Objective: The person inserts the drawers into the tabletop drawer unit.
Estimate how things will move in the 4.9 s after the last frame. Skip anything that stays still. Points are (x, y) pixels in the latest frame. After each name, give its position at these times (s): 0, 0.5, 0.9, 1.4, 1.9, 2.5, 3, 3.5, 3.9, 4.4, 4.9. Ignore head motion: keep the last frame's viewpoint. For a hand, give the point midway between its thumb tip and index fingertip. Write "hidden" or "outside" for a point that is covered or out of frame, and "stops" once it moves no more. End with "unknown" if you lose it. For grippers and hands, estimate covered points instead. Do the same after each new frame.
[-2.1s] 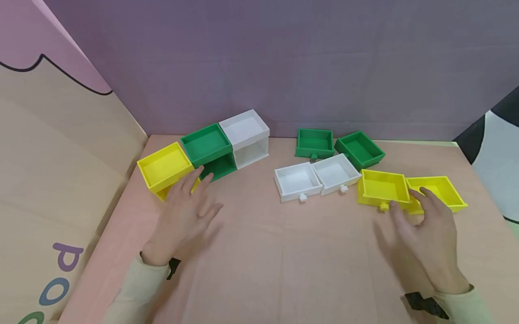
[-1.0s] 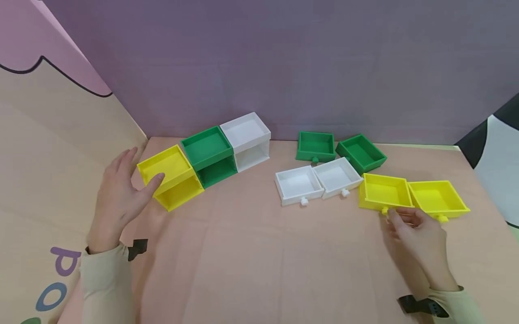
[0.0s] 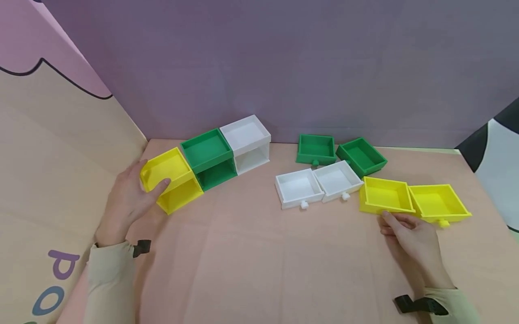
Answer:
yellow drawer with knob: (386, 196) (386, 196) (386, 196) (388, 196) (394, 188) (383, 184) (363, 186) (327, 194) (299, 200) (268, 209) (242, 216)
right hand: (391, 211) (389, 211) (389, 211) (393, 208) (397, 204) (391, 202) (374, 205) (343, 208) (318, 214) (290, 221) (265, 226)

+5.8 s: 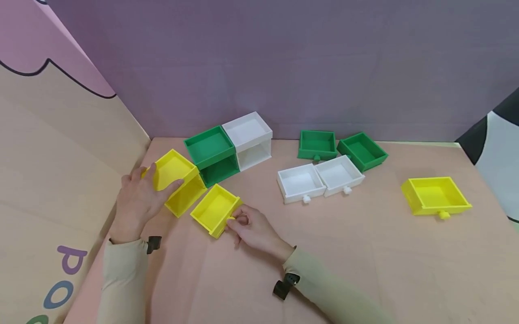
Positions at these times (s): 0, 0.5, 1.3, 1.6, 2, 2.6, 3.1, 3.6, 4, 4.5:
yellow drawer with knob: (216, 210) (209, 208) (201, 206) stops
right hand: (240, 219) (233, 217) (226, 212) stops

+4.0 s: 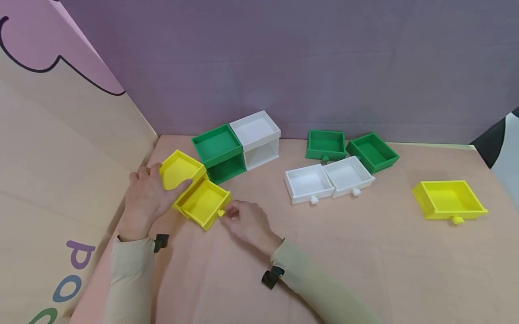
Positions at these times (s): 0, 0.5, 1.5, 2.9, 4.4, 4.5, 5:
right hand: (234, 214) (232, 214) (231, 212) (227, 210) (223, 208) stops

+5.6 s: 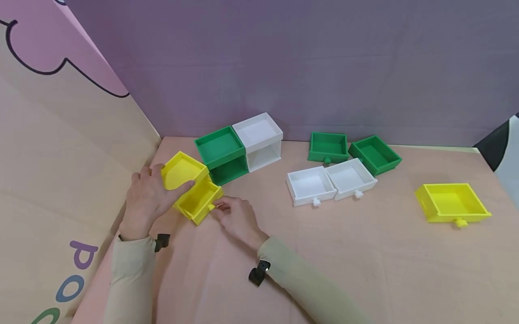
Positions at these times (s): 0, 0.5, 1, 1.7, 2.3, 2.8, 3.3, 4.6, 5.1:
right hand: (224, 207) (223, 206) (223, 205) (220, 203) (216, 200) (219, 202) (239, 208) (402, 207) (478, 218)

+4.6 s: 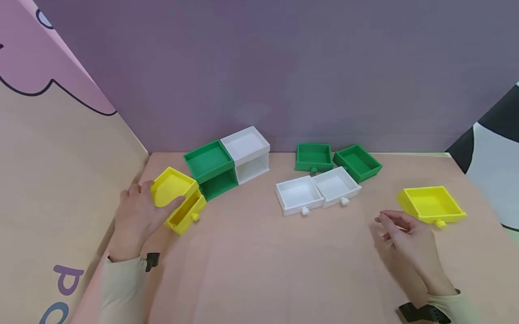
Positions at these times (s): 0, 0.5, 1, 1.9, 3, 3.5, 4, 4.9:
yellow drawer with knob: (431, 204) (431, 205) (431, 204) (432, 202) (376, 200) (341, 206) (318, 211) (271, 214)
right hand: (386, 211) (454, 218) (444, 217) (440, 216) (388, 215) (358, 217) (336, 223) (292, 226)

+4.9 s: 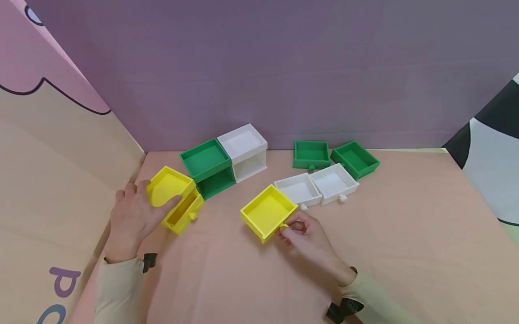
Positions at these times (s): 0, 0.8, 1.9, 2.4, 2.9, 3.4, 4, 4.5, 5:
yellow drawer with knob: (269, 212) (226, 215) (196, 214) (194, 215) (193, 213) (192, 213) (190, 212) (188, 212) (186, 210)
right hand: (290, 224) (252, 225) (224, 223) (221, 223) (219, 221) (218, 220) (216, 218) (213, 216) (206, 212)

